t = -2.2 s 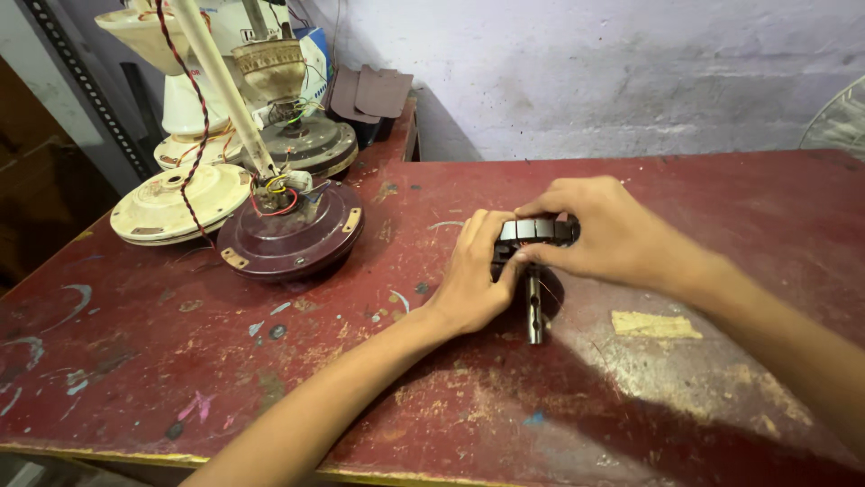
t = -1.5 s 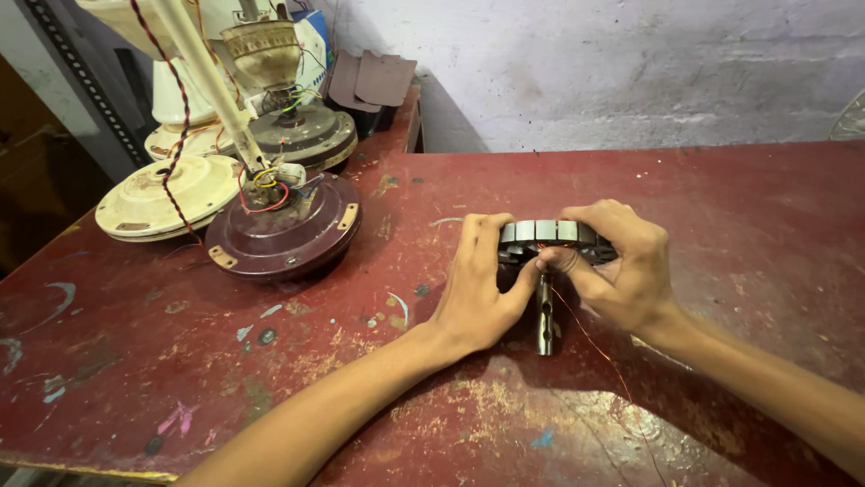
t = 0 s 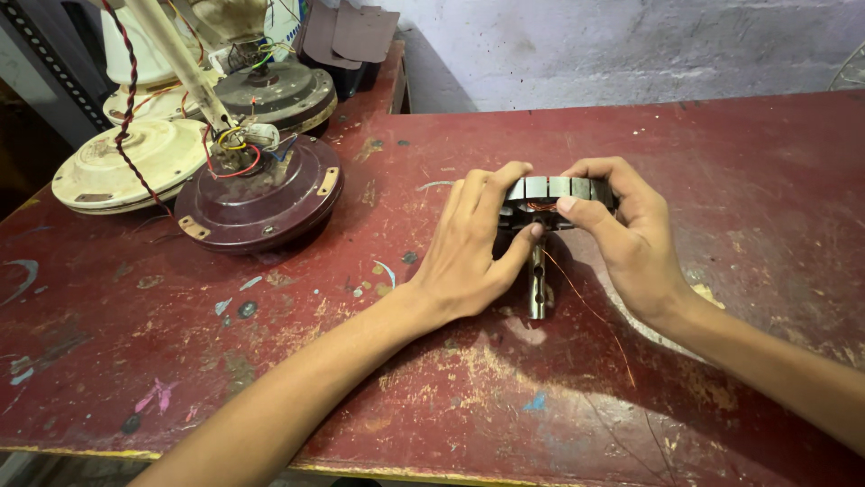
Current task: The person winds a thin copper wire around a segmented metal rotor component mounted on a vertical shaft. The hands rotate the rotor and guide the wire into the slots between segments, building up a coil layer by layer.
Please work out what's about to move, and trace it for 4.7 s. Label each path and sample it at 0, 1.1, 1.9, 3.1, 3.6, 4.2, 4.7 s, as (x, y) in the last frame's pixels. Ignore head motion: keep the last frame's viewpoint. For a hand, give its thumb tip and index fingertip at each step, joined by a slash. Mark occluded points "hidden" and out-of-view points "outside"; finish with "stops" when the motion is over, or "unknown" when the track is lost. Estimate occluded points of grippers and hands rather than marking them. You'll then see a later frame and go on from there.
segmented metal rotor with shaft: (543, 208) (550, 180) (550, 182) (549, 182) (547, 188) (547, 201) (545, 203)
left hand: (533, 230)/(523, 166) (502, 170)/(507, 159) (501, 172)/(505, 161) (505, 181)/(507, 166) (496, 193)/(503, 172) (537, 208)/(534, 167) (530, 209)/(525, 183)
right hand: (569, 203)/(565, 184) (593, 141)/(564, 143) (601, 158)/(571, 150) (590, 163)/(569, 150) (574, 181)/(558, 162) (549, 225)/(552, 177) (544, 217)/(555, 188)

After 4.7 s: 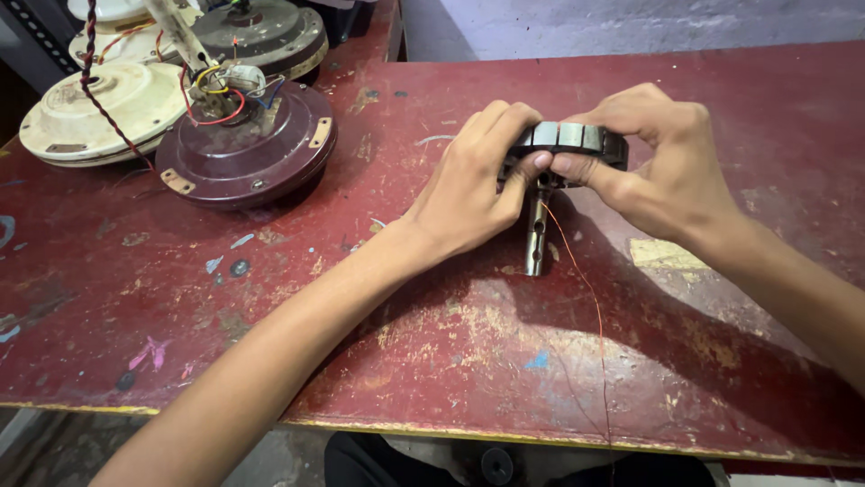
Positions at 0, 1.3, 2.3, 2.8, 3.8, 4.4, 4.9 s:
right hand: (552, 168)/(565, 137) (562, 161)/(556, 131) (555, 160)/(553, 132) (547, 160)/(553, 131) (552, 163)/(567, 121) (559, 173)/(572, 126) (576, 179)/(584, 113)

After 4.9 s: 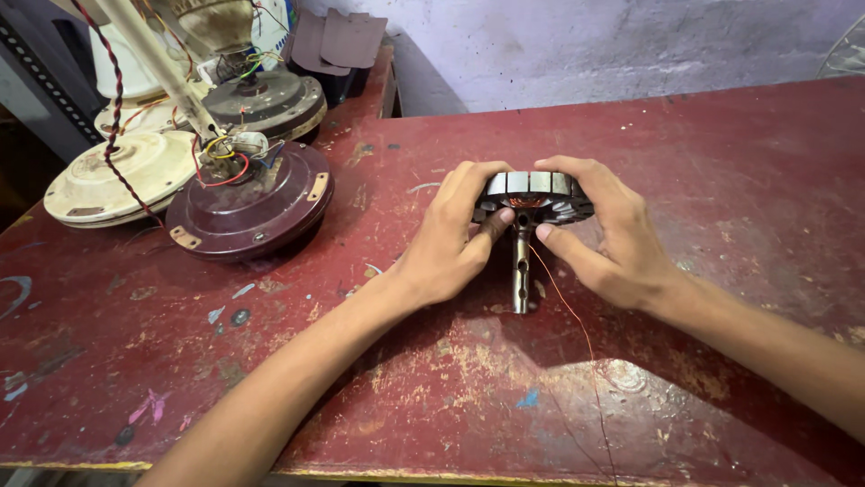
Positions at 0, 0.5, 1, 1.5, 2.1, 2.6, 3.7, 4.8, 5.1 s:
thin copper wire: (582, 327) (582, 327) (520, 339) (534, 333) (529, 329) (531, 342) (534, 299) (568, 187) (590, 236)
left hand: (504, 212)/(507, 174) (507, 232)/(505, 174) (495, 236)/(503, 172) (511, 236)/(504, 172) (511, 224)/(502, 169) (506, 219)/(501, 170) (516, 211)/(511, 171) stops
right hand: (545, 226)/(546, 168) (545, 228)/(544, 166) (530, 236)/(548, 175) (531, 235)/(551, 174) (530, 230)/(551, 173) (532, 235)/(552, 176) (562, 269)/(538, 290) (554, 153)/(590, 176) (536, 151)/(566, 162)

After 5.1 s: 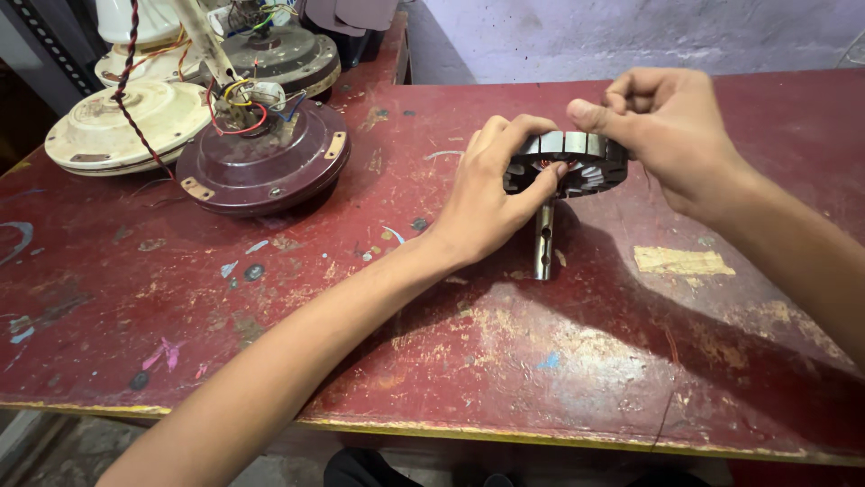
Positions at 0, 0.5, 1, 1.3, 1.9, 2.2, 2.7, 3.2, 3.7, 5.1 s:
thin copper wire: (649, 189) (634, 219) (640, 213) (660, 261) (651, 258) (650, 260) (654, 245) (652, 222) (662, 214) (606, 269)
left hand: (559, 172)/(548, 133) (561, 166)/(543, 140) (553, 166)/(549, 135) (551, 167)/(545, 141) (552, 167)/(552, 134) (553, 169)/(548, 139) (547, 167)/(550, 132) (541, 165)/(543, 131) (540, 164)/(537, 126) (526, 132)/(536, 83)
right hand: (580, 111)/(611, 123) (561, 132)/(564, 134) (588, 112)/(581, 124) (564, 189)/(568, 129) (564, 181)/(568, 140) (566, 181)/(570, 145) (579, 175)/(578, 135) (655, 104)/(636, 130) (643, 128)/(635, 150) (560, 199)/(558, 198)

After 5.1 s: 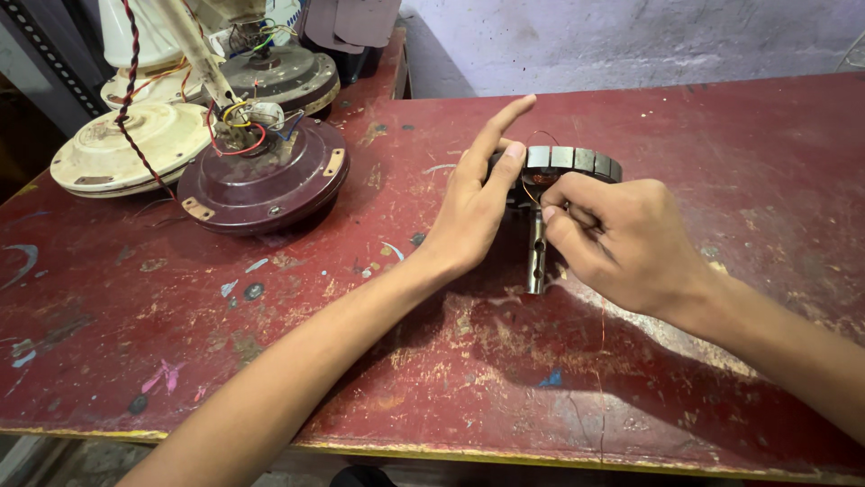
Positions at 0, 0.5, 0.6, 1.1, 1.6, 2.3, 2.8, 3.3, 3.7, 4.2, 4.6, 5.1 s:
thin copper wire: (599, 291) (594, 314) (592, 318) (584, 359) (599, 337) stops
left hand: (518, 149)/(527, 100) (528, 165)/(549, 143) (528, 166)/(547, 146) (548, 192)/(547, 144) (546, 190)/(535, 149) (540, 188)/(541, 148) (546, 182)/(544, 154) (550, 183)/(541, 162) (554, 181)/(540, 159) stops
right hand: (554, 216)/(554, 214) (554, 235)/(552, 244) (551, 244)/(551, 253) (541, 287)/(559, 285) (590, 205)/(613, 183) (561, 195)/(562, 156) (555, 199)/(565, 151) (560, 189)/(564, 152) (560, 189)/(573, 148) (562, 186)/(572, 154) (560, 187)/(586, 156) (564, 185)/(584, 149)

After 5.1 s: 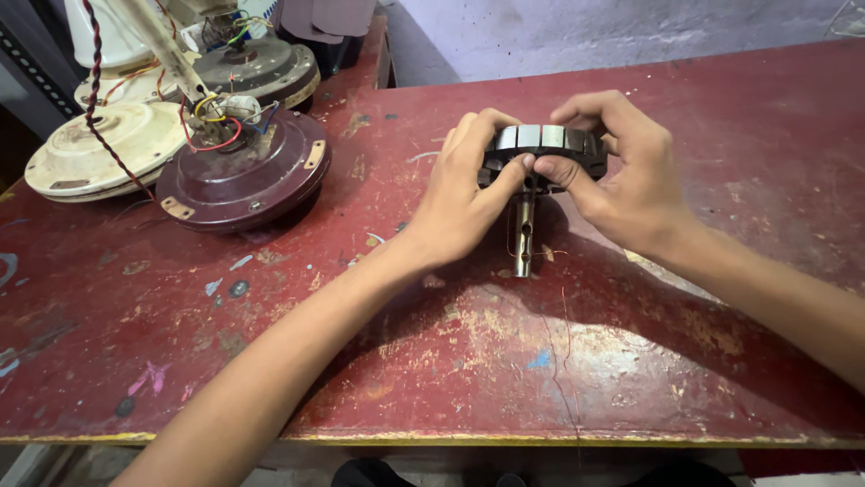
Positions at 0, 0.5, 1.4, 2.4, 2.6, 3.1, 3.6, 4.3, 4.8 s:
thin copper wire: (566, 318) (566, 318) (566, 318) (566, 318) (566, 318) (566, 318) (574, 309) (605, 137) (617, 143)
left hand: (524, 162)/(513, 136) (519, 162)/(515, 131) (516, 159)/(512, 126) (519, 161)/(513, 132) (518, 161)/(515, 129) (513, 164)/(516, 123) (523, 163)/(525, 123) (507, 161)/(525, 123) (537, 169)/(522, 128)
right hand: (540, 165)/(559, 128) (541, 165)/(552, 126) (538, 167)/(542, 129) (532, 174)/(546, 128) (527, 179)/(550, 119) (537, 173)/(539, 125) (517, 231)/(565, 212) (608, 141)/(627, 149) (590, 138)/(600, 136)

